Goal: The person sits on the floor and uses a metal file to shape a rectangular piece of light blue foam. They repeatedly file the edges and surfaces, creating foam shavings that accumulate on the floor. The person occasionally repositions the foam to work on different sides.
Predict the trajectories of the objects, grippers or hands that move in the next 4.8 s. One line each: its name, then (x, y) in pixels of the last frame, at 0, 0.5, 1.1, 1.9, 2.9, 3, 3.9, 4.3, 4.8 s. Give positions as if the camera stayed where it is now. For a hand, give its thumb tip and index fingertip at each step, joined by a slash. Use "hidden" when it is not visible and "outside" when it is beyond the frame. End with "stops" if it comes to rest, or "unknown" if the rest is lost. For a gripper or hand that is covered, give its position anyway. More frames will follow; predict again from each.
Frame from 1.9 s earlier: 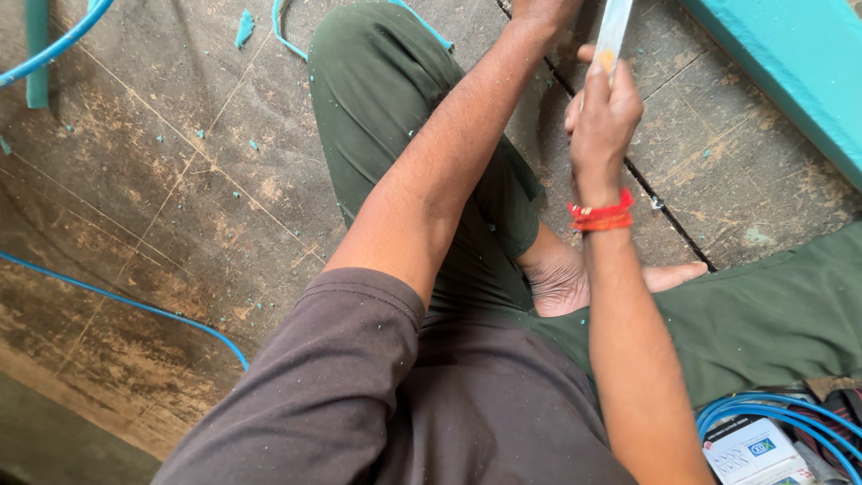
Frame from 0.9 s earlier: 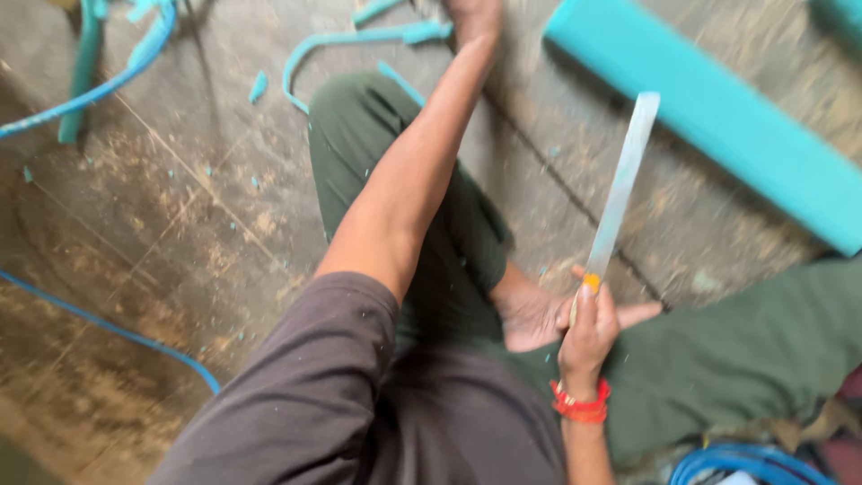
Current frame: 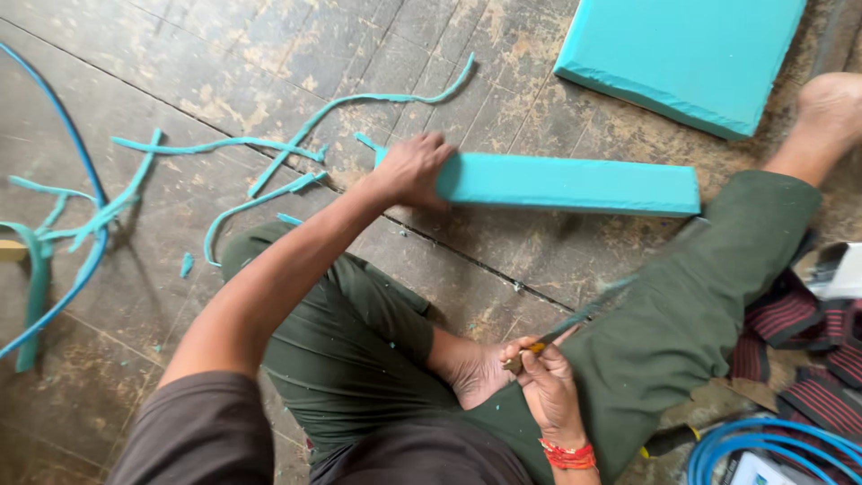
long metal file blade with yellow handle: (599, 299) (567, 272) (456, 161) hidden (458, 147) (454, 142) (634, 221) (548, 155) (530, 207)
long light blue foam-covered block: (552, 183) (637, 19) (627, 98) stops
long light blue foam-covered block: hidden outside outside hidden hidden hidden hidden (400, 135) (413, 154)
left hand: (443, 209)/(451, 149) (595, 135)/(545, 59) (326, 48)/(318, 40) (186, 89)/(182, 90) (217, 19)/(171, 0) (237, 35)/(187, 10) unknown
right hand: (531, 354)/(526, 342) (519, 329)/(512, 317) (461, 218)/(457, 208) outside (473, 225)/(466, 221) (473, 219)/(468, 214) (592, 300)/(585, 283) (527, 240)/(519, 227) (523, 269)/(514, 260)

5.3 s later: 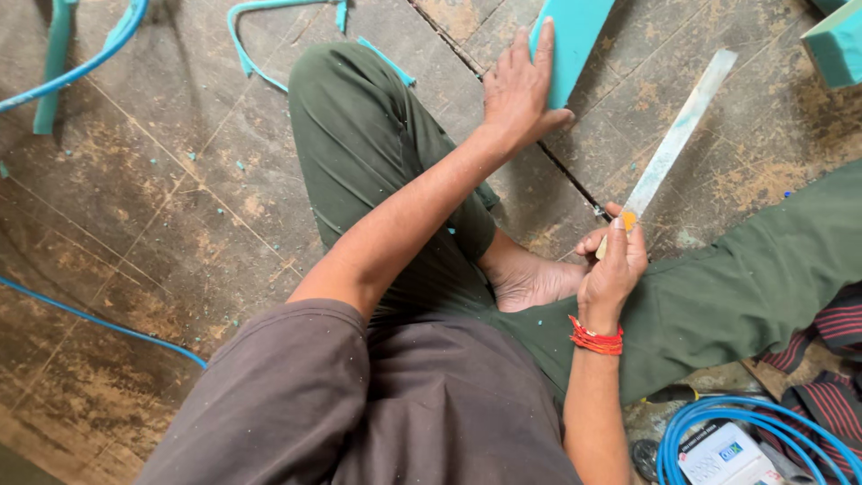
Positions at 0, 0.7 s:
long light blue foam-covered block: (572, 40) (585, 67)
left hand: (571, 117)/(543, 16) (557, 124)/(564, 58)

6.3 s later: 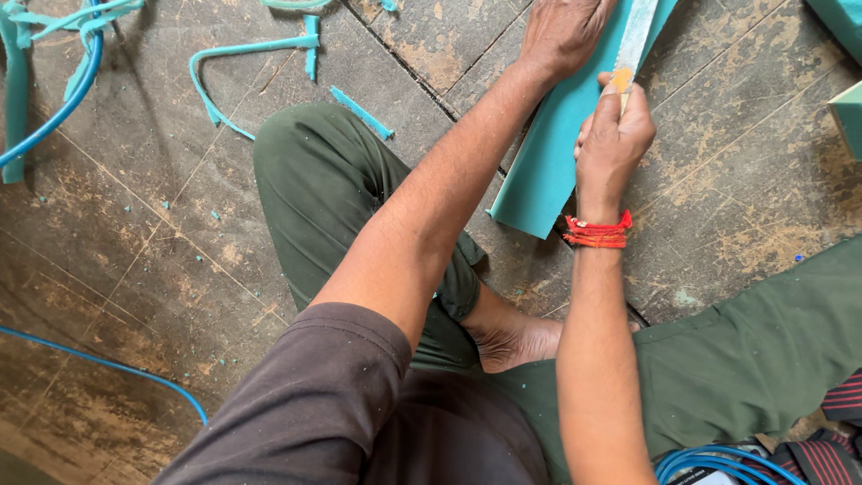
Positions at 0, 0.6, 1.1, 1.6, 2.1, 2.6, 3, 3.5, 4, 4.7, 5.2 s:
long metal file blade with yellow handle: (637, 30) (625, 44) (621, 54) (637, 28) (636, 33) (625, 45) (610, 70) outside outside (622, 75) (620, 87)
long light blue foam-covered block: hidden hidden (572, 119) (577, 109) (576, 113) (573, 116) (582, 94) outside outside (581, 98) (565, 116)
right hand: (615, 83)/(597, 77) (609, 80)/(592, 76) (606, 99)/(589, 92) (625, 43)/(605, 46) (625, 39)/(605, 42) (615, 59)/(594, 62) (591, 116)/(575, 114) (587, 125)/(576, 113) (596, 96)/(589, 90) (606, 96)/(593, 89) (612, 81)/(595, 82)

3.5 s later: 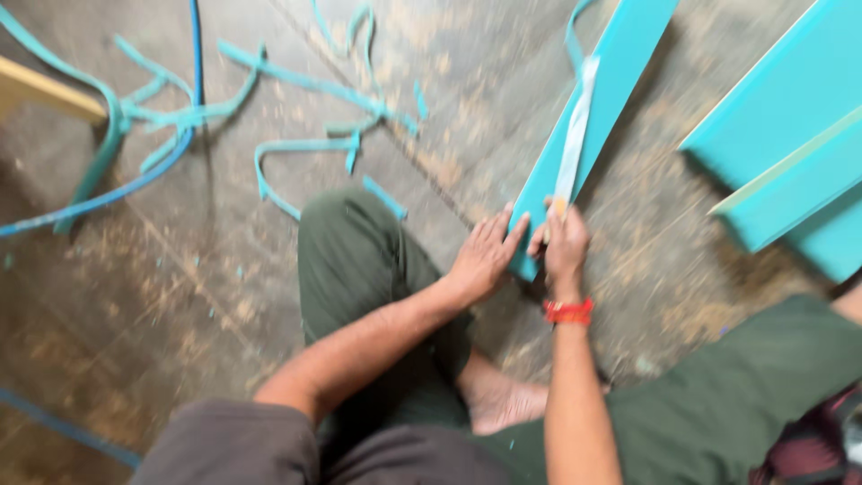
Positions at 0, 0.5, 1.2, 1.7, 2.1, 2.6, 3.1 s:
long metal file blade with yellow handle: (575, 137) (583, 133) (572, 184) (572, 192) (563, 204) (552, 216) (568, 205)
long light blue foam-covered block: (595, 121) (604, 111) (547, 198) (536, 209) (533, 216) (538, 215) (539, 205)
left hand: (502, 279)/(522, 220) (524, 266)/(537, 197) (523, 254)/(540, 191) (522, 248)/(530, 186) (521, 241)/(522, 187) (518, 241)/(522, 189) (527, 222)/(529, 183)
right hand: (552, 214)/(544, 207) (556, 195)/(551, 192) (564, 197)/(554, 193) (567, 188)/(555, 189) (560, 204)/(550, 209) (545, 233)/(534, 229) (561, 197)/(550, 202)

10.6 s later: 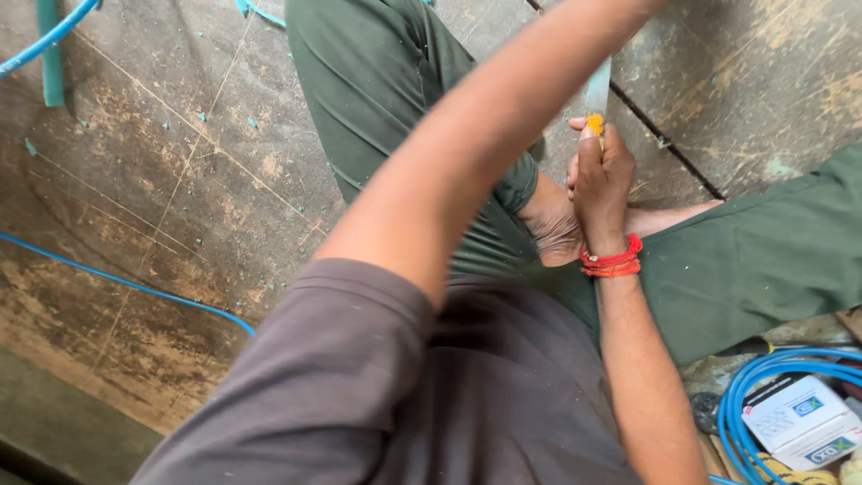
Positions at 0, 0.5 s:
long metal file blade with yellow handle: (598, 88) (574, 125)
right hand: (590, 130)/(573, 134) (583, 156)/(572, 155)

